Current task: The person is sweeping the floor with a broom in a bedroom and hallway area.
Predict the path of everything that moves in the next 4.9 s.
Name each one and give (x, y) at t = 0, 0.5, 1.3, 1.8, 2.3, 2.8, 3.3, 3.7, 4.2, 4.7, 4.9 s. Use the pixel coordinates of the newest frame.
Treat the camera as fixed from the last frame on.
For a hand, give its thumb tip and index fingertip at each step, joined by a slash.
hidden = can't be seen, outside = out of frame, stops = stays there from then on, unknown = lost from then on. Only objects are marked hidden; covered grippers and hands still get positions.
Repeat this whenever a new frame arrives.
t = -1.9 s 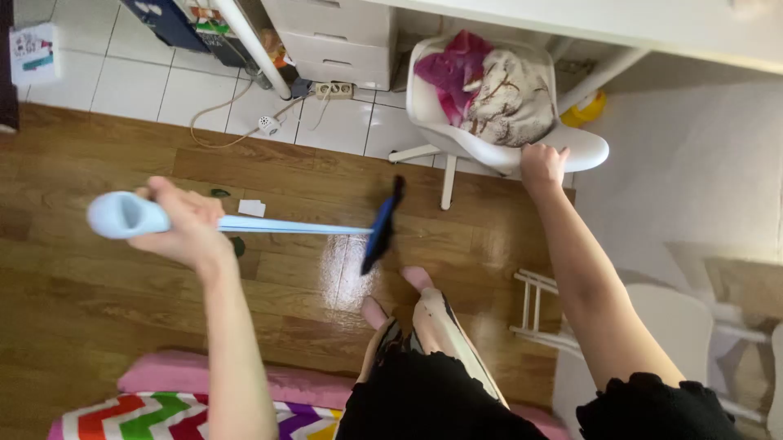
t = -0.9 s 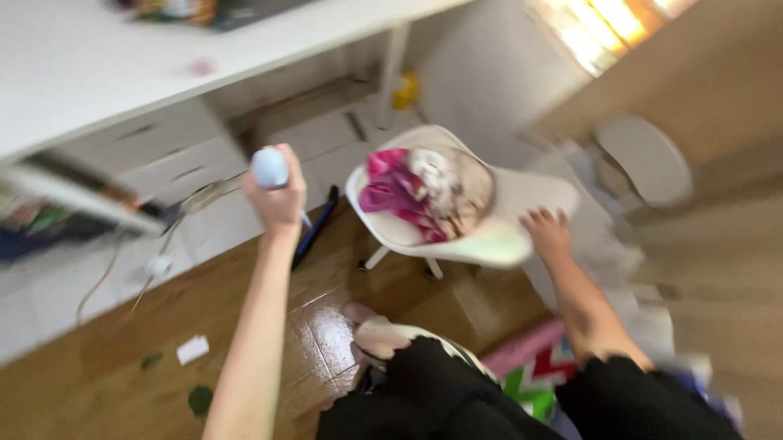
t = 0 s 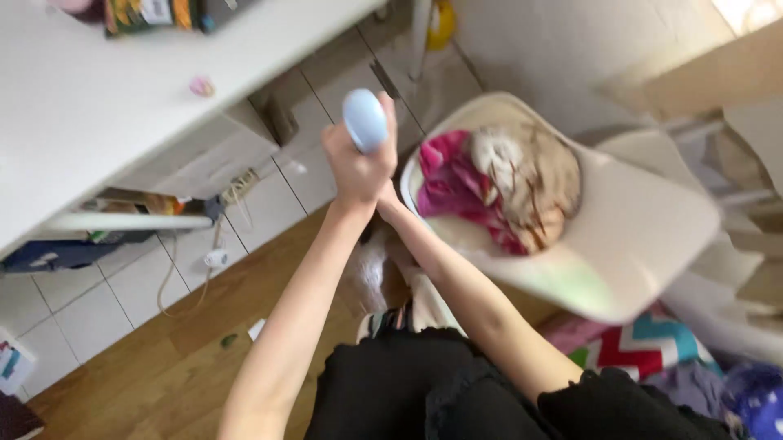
blue broom with black bristles: (372, 159) (359, 117) (361, 155) (366, 168) (380, 132) (387, 134) (379, 152) (389, 153) (370, 146) (398, 177) (389, 148)
left hand: (389, 105)/(390, 131) (399, 147)/(394, 142) (360, 190)/(366, 189) (348, 211)/(357, 208) (387, 167)/(382, 165) (393, 174)/(390, 163) (397, 192)/(393, 192) (402, 191)/(402, 187) (384, 183)/(385, 183) (433, 218)/(426, 209) (435, 174)/(430, 174)
right hand: (426, 150)/(426, 140) (428, 125)/(411, 133) (379, 244)/(360, 228) (379, 271)/(382, 261) (383, 207)/(387, 199) (388, 207)/(383, 202) (420, 258)/(416, 250) (412, 235)/(414, 237) (404, 244)/(405, 239) (457, 250)/(457, 246) (442, 181)/(453, 163)

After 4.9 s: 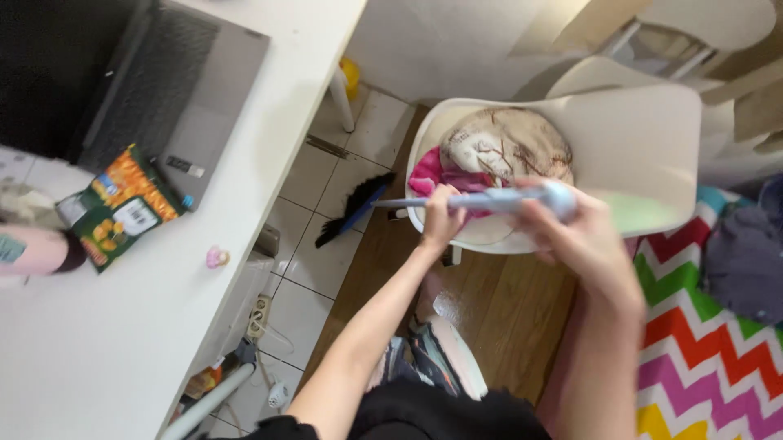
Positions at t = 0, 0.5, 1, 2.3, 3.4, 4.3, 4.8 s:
blue broom with black bristles: (428, 203) (324, 212) (353, 194) (395, 406) (393, 377) outside (558, 298)
left hand: (464, 198)/(459, 200) (331, 198)/(322, 194) (317, 258)/(322, 256) outside outside outside (614, 232)/(607, 222)
right hand: (526, 204)/(516, 184) (317, 219)/(310, 204) (359, 204)/(349, 205) (414, 407)/(415, 405) (408, 361)/(399, 360) outside (575, 179)/(561, 172)

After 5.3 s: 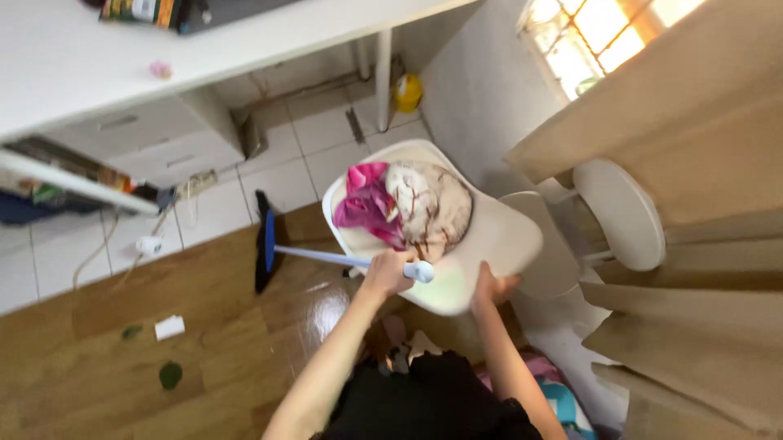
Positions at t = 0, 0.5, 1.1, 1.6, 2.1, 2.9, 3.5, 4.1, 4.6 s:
blue broom with black bristles: (343, 259) (328, 239) (247, 158) (215, 118) (138, 198) (214, 294) outside (195, 335) outside
white swivel chair: (431, 226) (384, 177) (336, 126) (324, 111) (307, 95) stops
left hand: (410, 273)/(415, 266) (385, 244)/(383, 242) (315, 132)/(310, 139) (273, 89)/(268, 92) (95, 162)/(107, 183) (91, 386)/(94, 378) outside (71, 395)/(77, 404) outside
right hand: (483, 263)/(516, 270) (427, 194)/(454, 196) (355, 123)/(371, 130) (320, 75)/(337, 84) (194, 233)/(178, 209) (255, 284)/(256, 278) (67, 439)/(72, 438) (221, 346)/(230, 335) (151, 430)/(149, 422)

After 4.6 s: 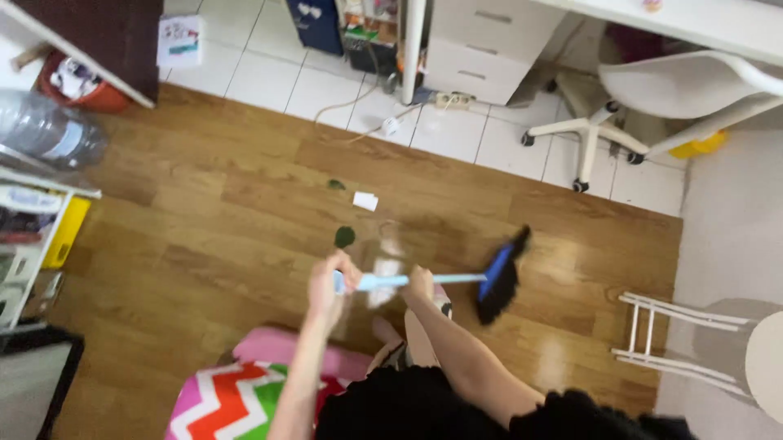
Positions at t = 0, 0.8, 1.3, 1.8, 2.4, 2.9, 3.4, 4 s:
blue broom with black bristles: (422, 280) (455, 268) (671, 263) (573, 263) (498, 266) (539, 332) (390, 318) (479, 359)
left hand: (338, 252)/(342, 278) (350, 238)/(367, 276) (603, 249)/(611, 270) (521, 255)/(532, 276) (401, 261)/(432, 299) (476, 270)/(480, 284) (320, 295)/(320, 332) (384, 320)/(404, 346)
right hand: (409, 286)/(408, 279) (433, 260)/(431, 254) (626, 264)/(623, 262) (541, 284)/(526, 269) (459, 272)/(459, 263) (512, 326)/(516, 325) (374, 299)/(377, 294) (461, 338)/(454, 328)

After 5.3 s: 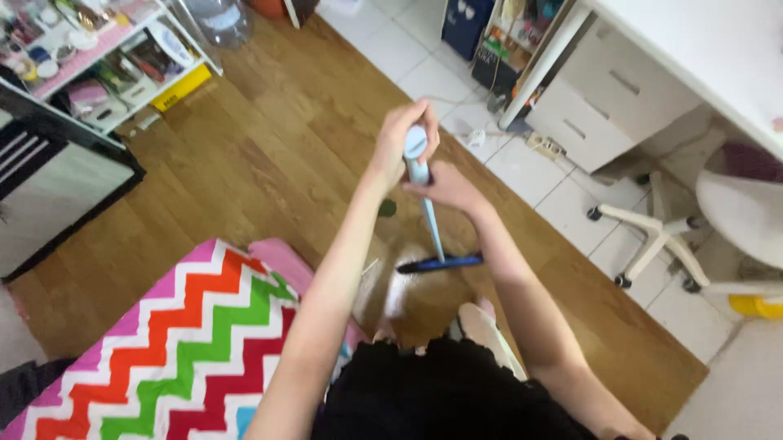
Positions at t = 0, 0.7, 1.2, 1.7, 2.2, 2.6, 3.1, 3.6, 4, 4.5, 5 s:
blue broom with black bristles: (427, 202) (527, 184) (616, 258) (611, 320) (591, 151) (596, 258) (587, 112) (604, 59) (610, 173) (582, 78) (620, 129)
left hand: (418, 95)/(425, 127) (513, 191)/(504, 186) (567, 245)/(560, 238) (565, 294)/(558, 298) (562, 138)/(559, 149) (577, 236)/(570, 250) (557, 103)/(554, 111) (584, 56)/(578, 56) (574, 169)/(568, 175) (553, 76)/(553, 87) (605, 114)/(596, 106)
right hand: (407, 187)/(414, 180) (535, 151)/(536, 140) (736, 123)/(726, 127) (635, 243)/(636, 245) (697, 48)/(699, 50) (600, 163)/(593, 167) (653, 2)/outside outside (664, 15)/(658, 45) outside outside

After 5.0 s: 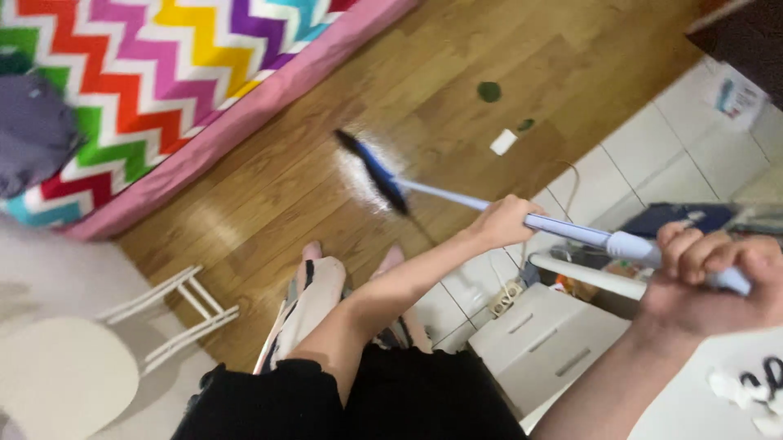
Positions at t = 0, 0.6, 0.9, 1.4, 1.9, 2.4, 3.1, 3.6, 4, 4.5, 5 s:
blue broom with black bristles: (508, 213) (216, 228) (319, 193) (321, 220) (486, 199) (679, 127) (627, 152) outside (714, 141) outside outside
left hand: (531, 226)/(543, 218) (267, 232)/(261, 218) (373, 187)/(374, 185) (358, 230)/(362, 228) (502, 213)/(494, 215) (669, 166)/(664, 166) (607, 185)/(608, 184) (782, 140)/(778, 144) (670, 179)/(675, 179) (757, 226)/(745, 224) outside
right hand: (739, 257)/(702, 281) (291, 195)/(286, 201) (394, 192)/(383, 213) (451, 227)/(439, 230) (632, 199)/(622, 209) outside outside outside outside outside outside

